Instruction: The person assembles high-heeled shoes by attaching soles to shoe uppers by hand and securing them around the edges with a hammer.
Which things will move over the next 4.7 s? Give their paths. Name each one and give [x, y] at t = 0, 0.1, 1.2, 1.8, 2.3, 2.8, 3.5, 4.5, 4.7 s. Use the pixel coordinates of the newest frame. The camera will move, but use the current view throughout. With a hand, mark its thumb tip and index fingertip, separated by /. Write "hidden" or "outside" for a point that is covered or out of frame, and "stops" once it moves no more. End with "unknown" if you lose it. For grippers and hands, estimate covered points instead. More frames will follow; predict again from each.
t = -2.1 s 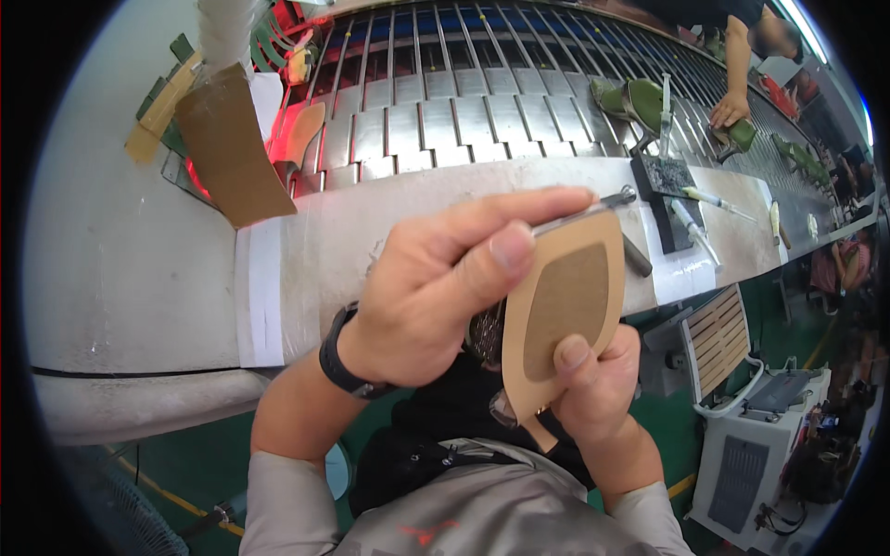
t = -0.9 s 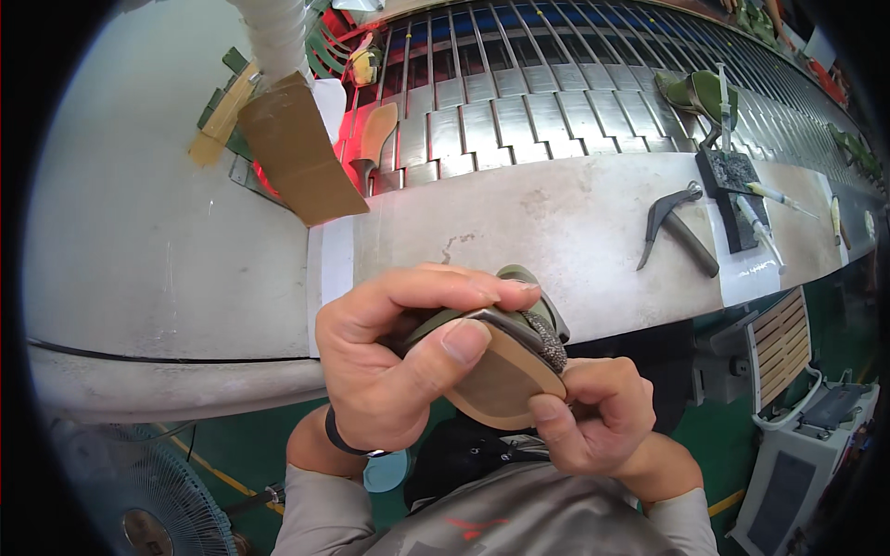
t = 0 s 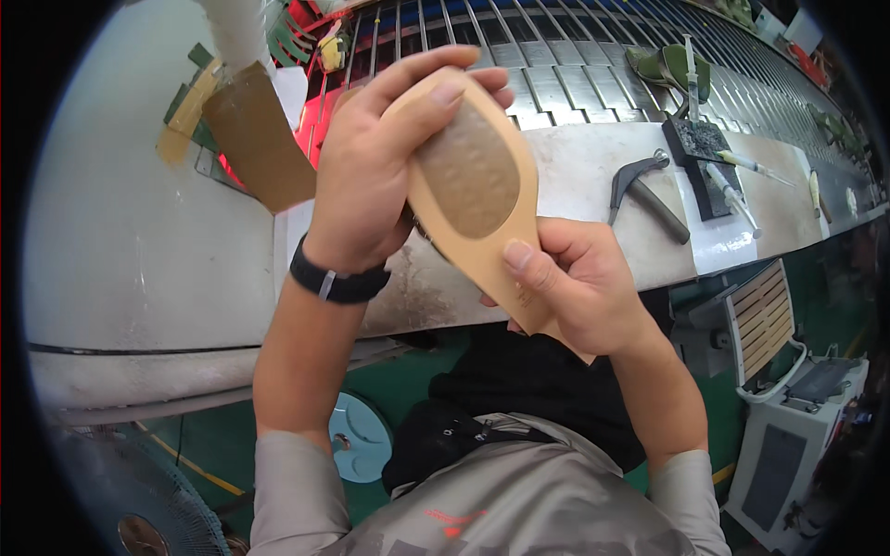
green pointed-toe shoe upper on last: [424, 222] [471, 243] [552, 279] [505, 271] [500, 248] [503, 253] [522, 253] stops
tan pointed sole with silver heel: [487, 215] [522, 213] [554, 246] [535, 275] [522, 248] [528, 253] [563, 239] stops
left hand: [444, 74]/[471, 50] [474, 55]/[499, 44] [411, 179]/[474, 188] [473, 134]/[536, 176] [462, 137]/[537, 177] [518, 140]/[538, 163] [557, 137]/[554, 155] stops
right hand: [507, 243]/[497, 262] [552, 217]/[515, 251] [665, 258]/[647, 236] [538, 241]/[540, 169] [540, 245]/[544, 208] [542, 216]/[544, 185] [552, 175]/[579, 181] [538, 216]/[538, 184] [543, 226]/[544, 183]

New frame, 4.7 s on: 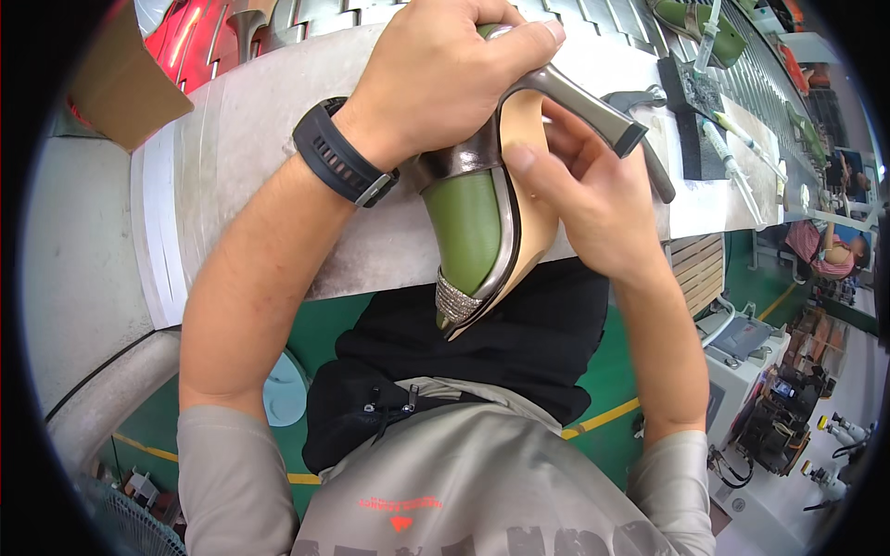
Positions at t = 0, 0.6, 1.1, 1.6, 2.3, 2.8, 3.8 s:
green pointed-toe shoe upper on last: [462, 192] [446, 187] [368, 162] [365, 162] [422, 152] [423, 157] [447, 153]
tan pointed sole with silver heel: [528, 178] [506, 178] [405, 204] [409, 219] [445, 204] [445, 214] [468, 211]
left hand: [557, 36]/[534, 56] [449, 70]/[436, 17] [388, 259]/[336, 148] [412, 262]/[364, 183] [419, 265]/[410, 158] [429, 261]/[421, 179] [435, 250]/[434, 173]
right hand: [512, 160]/[513, 92] [477, 131]/[489, 97] [404, 221]/[400, 114] [402, 226]/[413, 143] [440, 218]/[441, 122] [457, 220]/[449, 136] [482, 192]/[485, 93]

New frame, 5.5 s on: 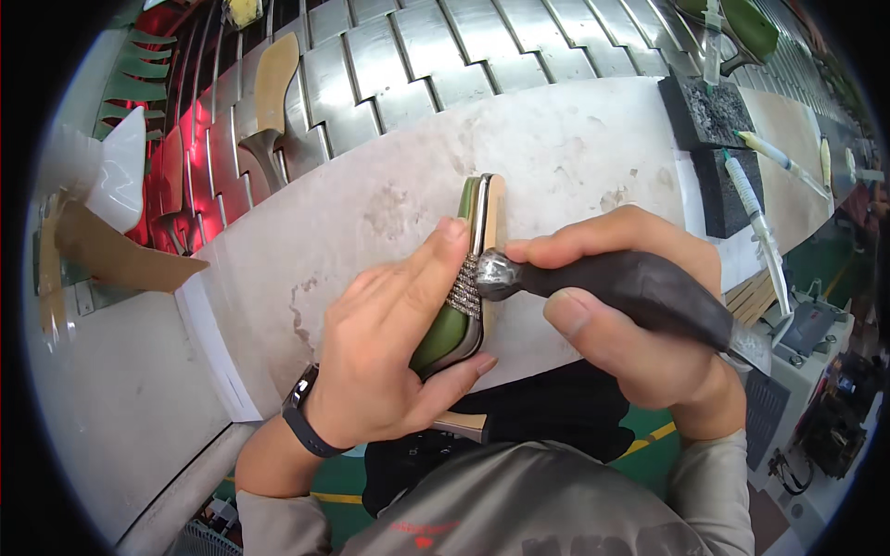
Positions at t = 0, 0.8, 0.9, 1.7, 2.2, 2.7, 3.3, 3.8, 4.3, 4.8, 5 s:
green pointed-toe shoe upper on last: [448, 317] [450, 318] [451, 318] [424, 327] [437, 322] [434, 323] [447, 310] [472, 306] [424, 285] [435, 437] [415, 414]
tan pointed sole with silver heel: [487, 313] [485, 323] [488, 323] [442, 361] [445, 371] [456, 361] [493, 319] [500, 315] [463, 285] [519, 444] [553, 421]
black cobbler's hammer: [626, 289] [634, 272] [630, 329] [528, 447] [494, 467] [505, 460] [610, 412] [644, 280] [618, 148] outside outside
left hand: [472, 347]/[460, 216] [467, 344]/[463, 213] [469, 344]/[461, 211] [405, 336]/[407, 263] [425, 332]/[419, 266] [419, 321]/[418, 266] [466, 331]/[430, 220] [486, 333]/[456, 195] [465, 300]/[401, 153] [565, 428]/[580, 374] [589, 403]/[600, 345]
right hand: [569, 312]/[545, 259] [556, 285]/[535, 241] [554, 350]/[540, 293] [484, 411]/[491, 390] [460, 439]/[446, 413] [464, 426]/[457, 404] [539, 405]/[541, 349] [558, 284]/[552, 245] [563, 121]/[555, 120] outside outside

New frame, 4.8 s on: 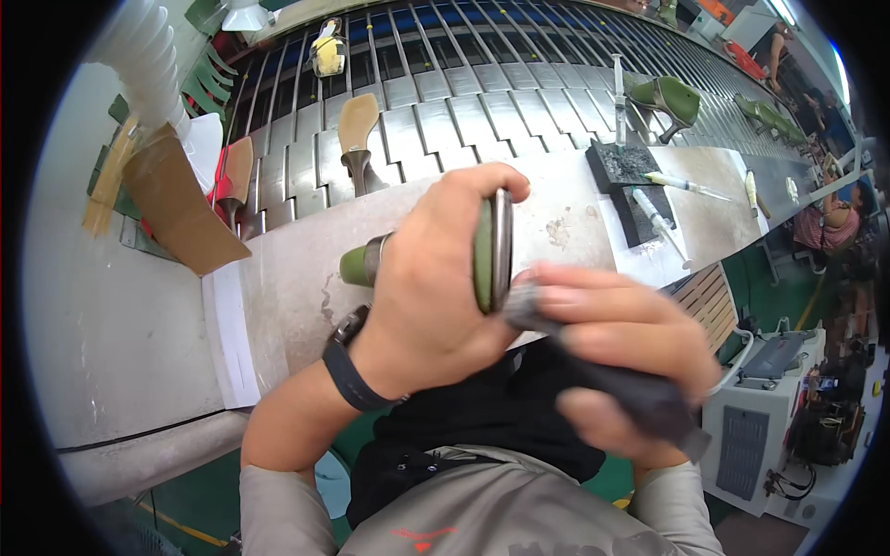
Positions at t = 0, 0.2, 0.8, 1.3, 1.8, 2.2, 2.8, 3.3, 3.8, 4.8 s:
green pointed-toe shoe upper on last: [466, 257] [453, 258] [401, 327] [391, 319] [394, 319] [398, 318] [400, 315] [395, 312] [403, 321] [403, 312]
tan pointed sole with silver heel: [506, 257] [521, 254] [445, 308] [433, 308] [429, 301] [432, 299] [435, 299] [434, 300] [440, 305] [430, 292]
black cobbler's hammer: [619, 382] [636, 356] [600, 395] [545, 369] [529, 347] [530, 418] [539, 380] [531, 367] [503, 253] [444, 230]
left hand: [530, 273]/[516, 175] [541, 267]/[523, 179] [513, 397]/[497, 345] [465, 373]/[427, 347] [449, 365]/[435, 348] [463, 373]/[436, 345] [454, 361]/[434, 338] [443, 366]/[439, 349] [454, 377]/[450, 361] [411, 315]/[391, 232]
right hand: [560, 387]/[572, 329] [577, 363]/[586, 306] [542, 421]/[531, 379] [511, 381]/[500, 351] [490, 368]/[482, 334] [487, 418]/[475, 390] [510, 389]/[506, 351] [491, 380]/[489, 346] [465, 285]/[466, 284] [439, 187]/[432, 217]

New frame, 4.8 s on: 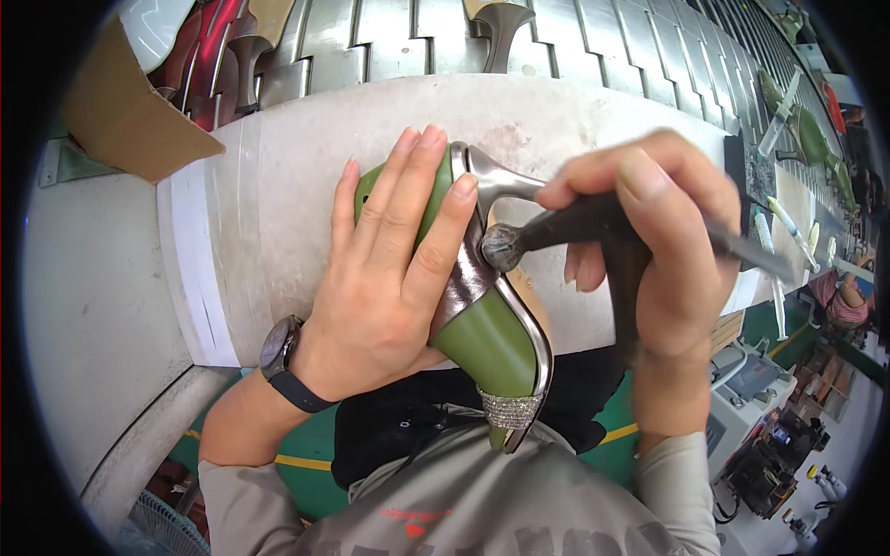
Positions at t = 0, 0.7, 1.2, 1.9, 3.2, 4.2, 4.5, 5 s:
green pointed-toe shoe upper on last: [466, 299] [468, 294] [442, 268] [452, 265] [471, 261] [692, 27] stops
tan pointed sole with silver heel: [515, 278] [516, 281] [517, 276] [525, 269] [539, 255] [673, 75] stops
black cobbler's hammer: [612, 229] [593, 214] [648, 388] [649, 377] [661, 211] [688, 218] stops
tan square-toe sole with dark heel: [261, 31] [261, 31] [261, 31] [261, 31] [261, 31] outside outside [483, 72]
left hand: [464, 285]/[481, 168] [462, 296]/[480, 174] [493, 310]/[526, 285] [494, 309]/[534, 279] [494, 307]/[567, 269] [294, 14]/outside [383, 51]/outside outside
right hand: [641, 154]/[584, 183] [537, 145]/[528, 191] [700, 384]/[669, 369] [676, 357]/[637, 348] [674, 242]/[680, 195] [703, 75]/[740, 62] [553, 130]/[584, 42] [513, 213]/[520, 158]

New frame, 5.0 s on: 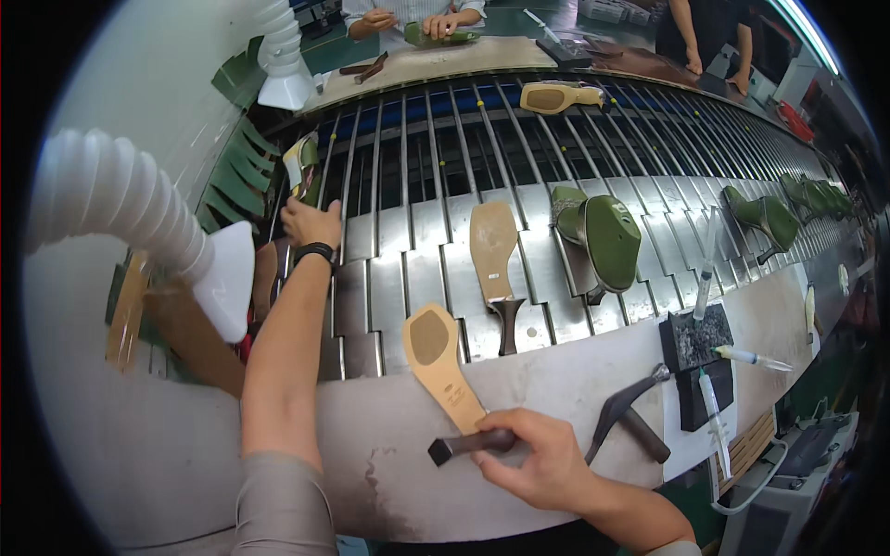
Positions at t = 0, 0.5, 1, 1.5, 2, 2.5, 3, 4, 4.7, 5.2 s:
tan square-toe sole with dark heel: [448, 382] [465, 366] [518, 428] [490, 439] [490, 425] [489, 490] [497, 492] [573, 516] outside outside
green square-toe shoe upper on last: [303, 170] [317, 160] [360, 346] [365, 466] [382, 455] [354, 462] [354, 462] [395, 520] outside outside
left hand: [335, 197]/[290, 194] [314, 181]/[293, 171] [347, 407]/[301, 374] [372, 491]/[330, 441] [406, 472]/[369, 411] [489, 543]/[491, 538] [481, 550]/[478, 547] [350, 546]/[374, 456] outside outside
right hand: [482, 453]/[483, 421] [469, 441]/[475, 421] [515, 481]/[529, 451] [492, 439]/[500, 468] [487, 447]/[500, 455] outside/[507, 531] [503, 539]/[499, 538] [553, 536]/[544, 517] outside outside

